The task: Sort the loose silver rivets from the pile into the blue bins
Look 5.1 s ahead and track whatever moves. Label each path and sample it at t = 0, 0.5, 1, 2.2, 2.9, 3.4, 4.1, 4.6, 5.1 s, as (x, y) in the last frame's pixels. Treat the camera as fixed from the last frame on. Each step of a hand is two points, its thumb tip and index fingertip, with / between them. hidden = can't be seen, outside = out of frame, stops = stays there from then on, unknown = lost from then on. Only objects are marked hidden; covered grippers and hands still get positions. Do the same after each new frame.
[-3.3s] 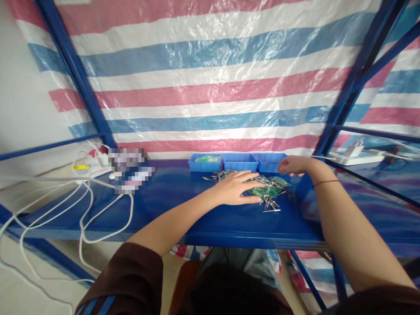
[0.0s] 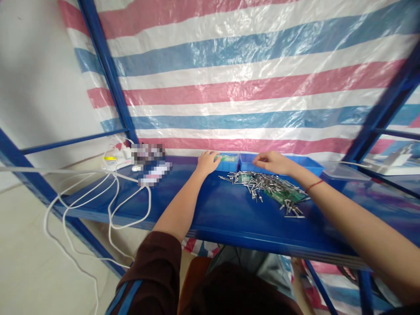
small green plastic packet: (245, 179) (245, 179) (244, 177) (251, 170) (254, 164) (252, 158) (234, 150) (228, 158) (225, 157)
left hand: (220, 157)/(219, 154) (245, 171)/(248, 171) (246, 181)/(248, 177) (246, 168)/(247, 171) (249, 155)/(252, 164) (250, 160)/(249, 157) (230, 152)/(230, 149) (230, 160)/(226, 154) (276, 200)/(277, 184)
right hand: (254, 163)/(254, 166) (273, 177)/(269, 180) (268, 172)/(264, 175) (261, 172)/(256, 166) (261, 164)/(263, 167) (264, 155)/(264, 153) (271, 154)/(270, 152) (280, 181)/(281, 181) unknown

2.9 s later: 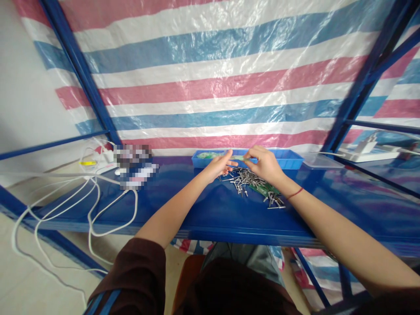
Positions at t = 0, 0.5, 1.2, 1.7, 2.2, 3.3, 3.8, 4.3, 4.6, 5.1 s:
small green plastic packet: (238, 160) (235, 154) (218, 148) (214, 155) (210, 155) hidden hidden hidden hidden hidden
small green plastic packet: (261, 188) (261, 188) (261, 188) (261, 188) (261, 188) (261, 188) (262, 185) (262, 182) (253, 171) (249, 163)
left hand: (233, 151)/(237, 160) (234, 156)/(233, 154) (216, 150)/(215, 147) (216, 157)/(212, 151) (260, 194)/(261, 178) (259, 190)/(258, 187) (262, 187)/(263, 190) (260, 181)/(260, 182) (247, 165)/(249, 166) (247, 165)/(246, 163)
right hand: (244, 160)/(246, 162) (246, 150)/(247, 149) (253, 150)/(253, 147) (263, 175)/(265, 174) unknown

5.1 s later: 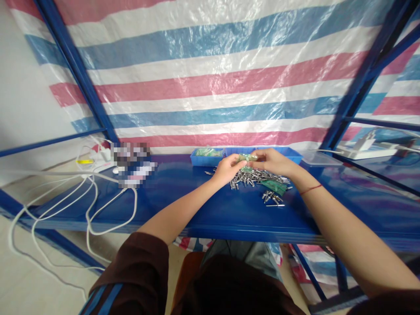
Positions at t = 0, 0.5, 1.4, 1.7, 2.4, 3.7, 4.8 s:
small green plastic packet: (247, 160) (244, 158) (225, 143) (214, 153) (211, 152) hidden hidden
small green plastic packet: (275, 186) (275, 186) hidden hidden (278, 186) (244, 158) (208, 142)
left hand: (246, 162)/(245, 161) (240, 151)/(243, 158) (205, 147)/(208, 140) (211, 153)/(212, 148) (244, 168)/(246, 161) (240, 151)/(245, 161) (208, 146)/(205, 139)
right hand: (248, 166)/(251, 166) (250, 158)/(243, 157) (228, 146)/(226, 140) (217, 150)/(216, 151) (264, 185)/(277, 177) (252, 158)/(248, 160) (260, 150)/(259, 145)

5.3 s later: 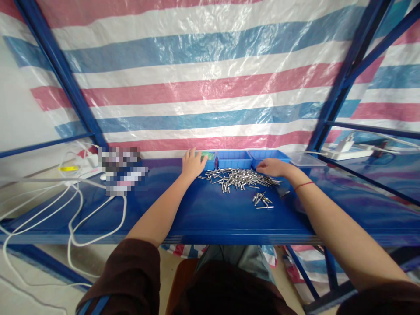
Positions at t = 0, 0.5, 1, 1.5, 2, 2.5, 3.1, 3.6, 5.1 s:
small green plastic packet: hidden hidden (255, 161) (237, 159) (233, 162) (232, 162) (194, 154) (200, 157) (200, 157)
pile of silver rivets: (240, 179) (240, 179) (240, 179) (240, 179) (240, 179) (240, 179) (240, 179) (240, 179) (232, 183)
left hand: (207, 157)/(204, 153) (248, 190)/(249, 177) (245, 187)/(246, 174) (236, 164)/(235, 163) (232, 160)/(230, 155) (225, 165)/(231, 160) (191, 154)/(190, 151) (197, 156)/(197, 152) (230, 183)/(230, 168)

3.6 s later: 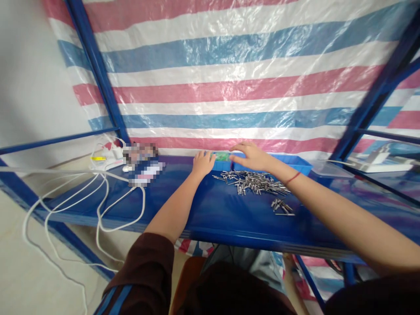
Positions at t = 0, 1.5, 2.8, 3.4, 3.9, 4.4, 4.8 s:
silver rivet: hidden (250, 175) (256, 155) hidden hidden hidden hidden
left hand: (214, 155)/(213, 152) (247, 185)/(247, 170) (241, 165)/(244, 166) (246, 181)/(245, 180) (246, 181)/(245, 179) (247, 176)/(244, 179) (249, 169)/(251, 172)
right hand: (230, 158)/(229, 151) (250, 177)/(247, 178) (258, 157)/(256, 161) (254, 166)/(252, 166) (253, 172)/(249, 174) (251, 173)/(249, 174) (250, 167)/(250, 170)

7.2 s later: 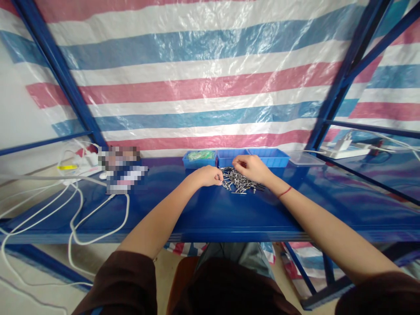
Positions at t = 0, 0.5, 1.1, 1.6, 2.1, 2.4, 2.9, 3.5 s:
silver rivet: hidden (222, 177) (227, 165) (231, 163) (230, 159) (230, 156) (244, 152) hidden
silver rivet: hidden hidden hidden hidden hidden hidden (229, 180) (226, 168)
left hand: (220, 184)/(222, 183) (221, 181)/(221, 183) (225, 162)/(226, 165) (233, 166)/(234, 168) (228, 161)/(226, 160) (228, 160)/(225, 156) (222, 181)/(228, 182) (223, 171)/(224, 173)
right hand: (236, 164)/(234, 169) (235, 166)/(234, 170) (230, 164)/(230, 165) (230, 161)/(232, 162) (234, 159)/(233, 161) (235, 157)/(233, 161) (244, 153)/(243, 157) (235, 166)/(232, 166)

